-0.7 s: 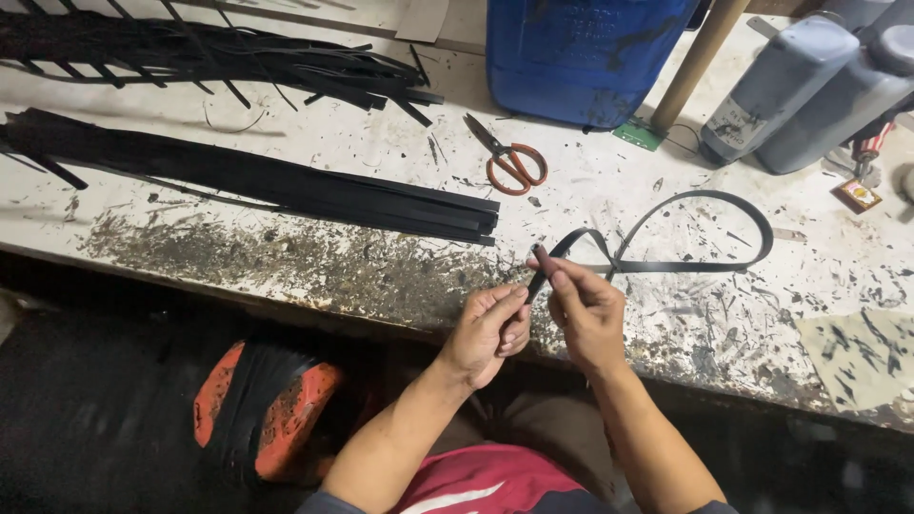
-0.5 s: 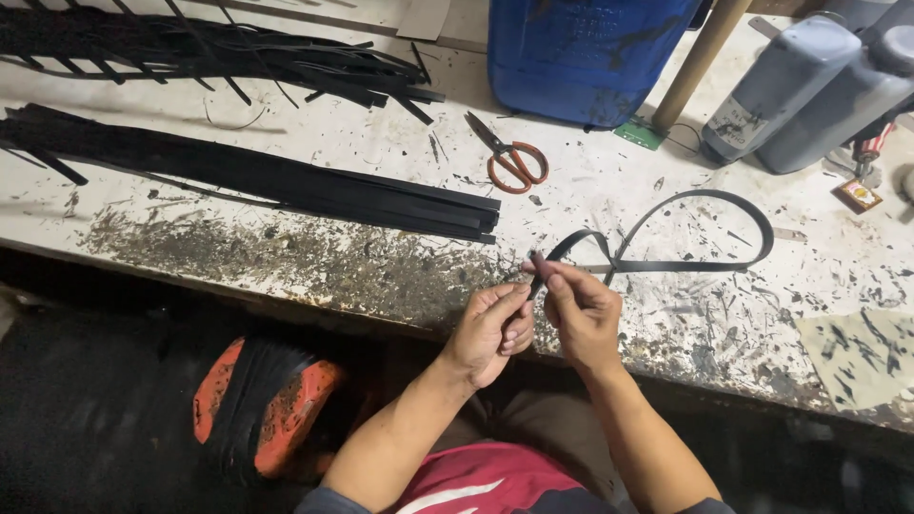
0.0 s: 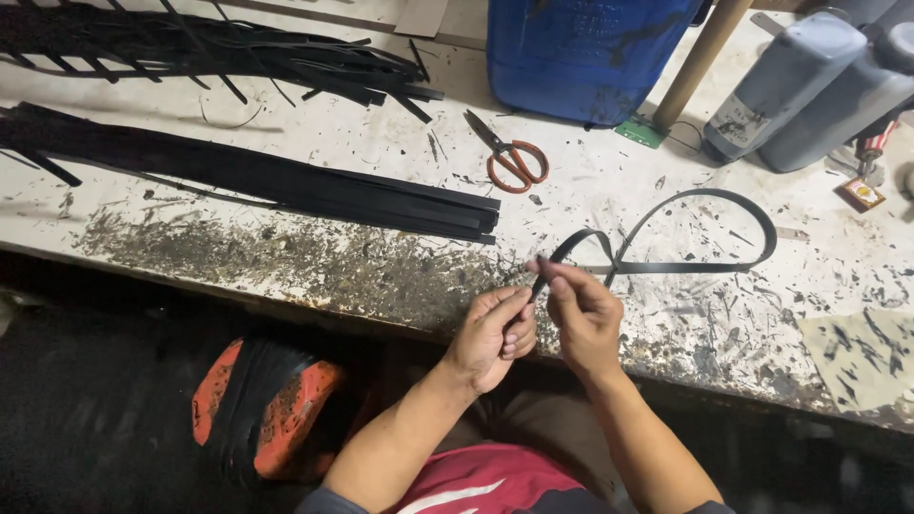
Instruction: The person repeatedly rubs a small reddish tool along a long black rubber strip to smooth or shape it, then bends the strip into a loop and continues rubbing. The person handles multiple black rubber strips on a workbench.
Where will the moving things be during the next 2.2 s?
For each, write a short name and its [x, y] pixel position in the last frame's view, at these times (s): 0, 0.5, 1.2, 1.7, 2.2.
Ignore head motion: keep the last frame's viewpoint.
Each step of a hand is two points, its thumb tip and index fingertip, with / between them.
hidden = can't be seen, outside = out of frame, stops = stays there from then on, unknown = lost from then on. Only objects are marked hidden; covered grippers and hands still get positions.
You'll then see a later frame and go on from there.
long black rubber strip: [644, 268] [645, 261] [639, 262] [648, 255] [656, 254]
small reddish tool: [546, 270] [548, 272] [527, 266] [552, 247] [585, 231]
left hand: [530, 290]/[526, 316] [529, 288]/[526, 310] [531, 288]/[538, 304] [524, 287]/[515, 262] [514, 303]/[517, 309]
right hand: [549, 285]/[536, 273] [544, 275]/[537, 265] [539, 270]/[536, 260] [559, 258]/[553, 250] [584, 248]/[579, 242]

